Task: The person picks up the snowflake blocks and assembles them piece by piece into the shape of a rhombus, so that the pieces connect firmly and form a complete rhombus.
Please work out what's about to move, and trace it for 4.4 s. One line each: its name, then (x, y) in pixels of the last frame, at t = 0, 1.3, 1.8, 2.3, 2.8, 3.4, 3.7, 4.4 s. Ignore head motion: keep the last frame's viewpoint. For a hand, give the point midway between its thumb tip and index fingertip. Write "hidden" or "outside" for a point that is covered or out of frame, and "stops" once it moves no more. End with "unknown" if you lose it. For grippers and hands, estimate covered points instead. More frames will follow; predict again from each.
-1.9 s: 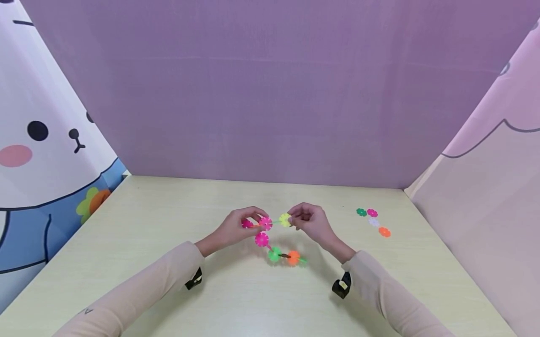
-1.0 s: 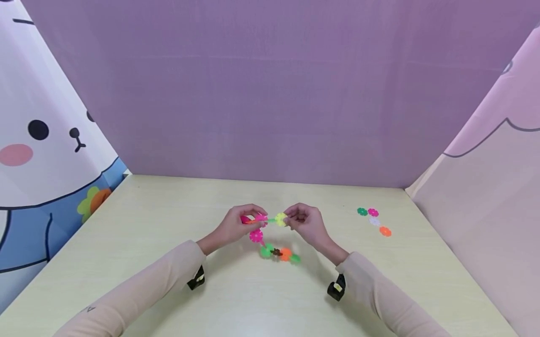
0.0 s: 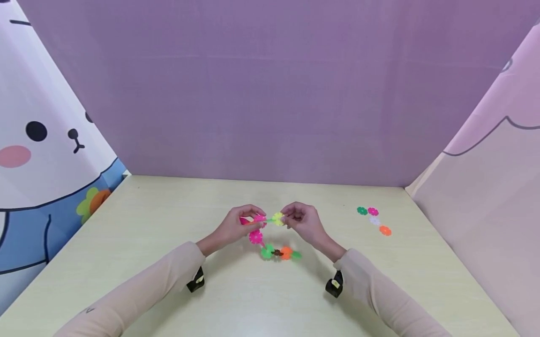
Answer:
dark green snowflake block: (362, 211) (362, 211) (362, 211) (362, 210) (362, 210) (362, 212) (362, 213) (349, 210)
right hand: (281, 217) (327, 215) (353, 210) (360, 211) (359, 212) (362, 211) (363, 211) (350, 209)

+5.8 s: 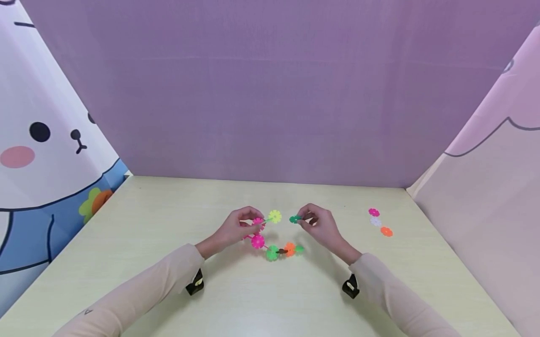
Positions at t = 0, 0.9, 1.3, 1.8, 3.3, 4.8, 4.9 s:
dark green snowflake block: (294, 219) (288, 219) (288, 219) (287, 219) (283, 221) stops
right hand: (297, 220) (289, 221) (290, 222) (289, 222) (285, 224) stops

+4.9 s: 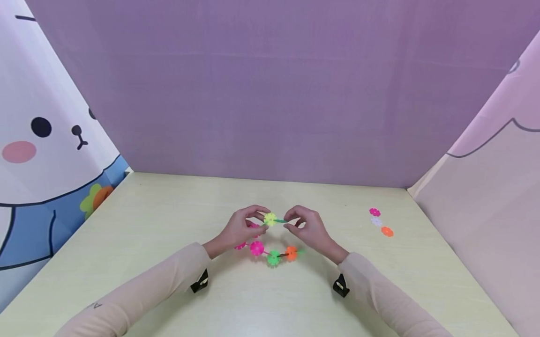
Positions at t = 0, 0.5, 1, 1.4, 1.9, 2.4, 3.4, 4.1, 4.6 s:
white snowflake block: (376, 221) (376, 221) (376, 221) (376, 221) (376, 221) (375, 220) (368, 222) (334, 225) (309, 229)
right hand: (283, 223) (307, 221) (339, 221) (363, 219) (375, 220) (374, 221) (369, 220) (336, 223) (310, 227)

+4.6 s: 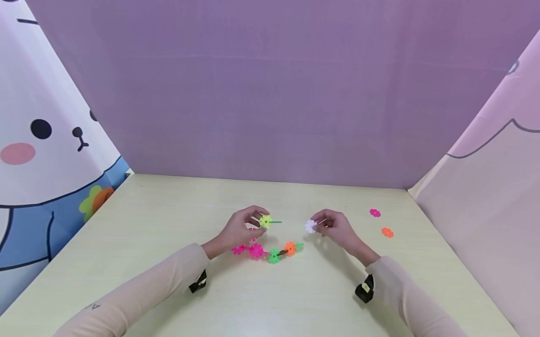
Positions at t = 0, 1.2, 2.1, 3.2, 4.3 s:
white snowflake block: (310, 227) (287, 222) (288, 222) (283, 224) (282, 222)
right hand: (311, 225) (289, 221) (288, 221) (283, 223) (281, 222)

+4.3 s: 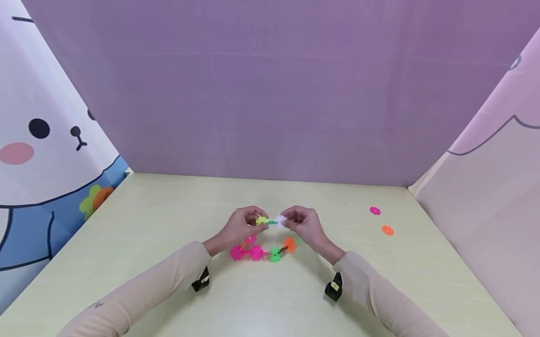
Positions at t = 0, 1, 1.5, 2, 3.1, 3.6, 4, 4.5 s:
orange snowflake block: (387, 229) (387, 229) (387, 229) (387, 229) (388, 230) (382, 225) (362, 220) (336, 223)
right hand: (280, 220) (321, 219) (356, 222) (381, 227) (389, 230) (383, 223) (363, 220) (336, 223)

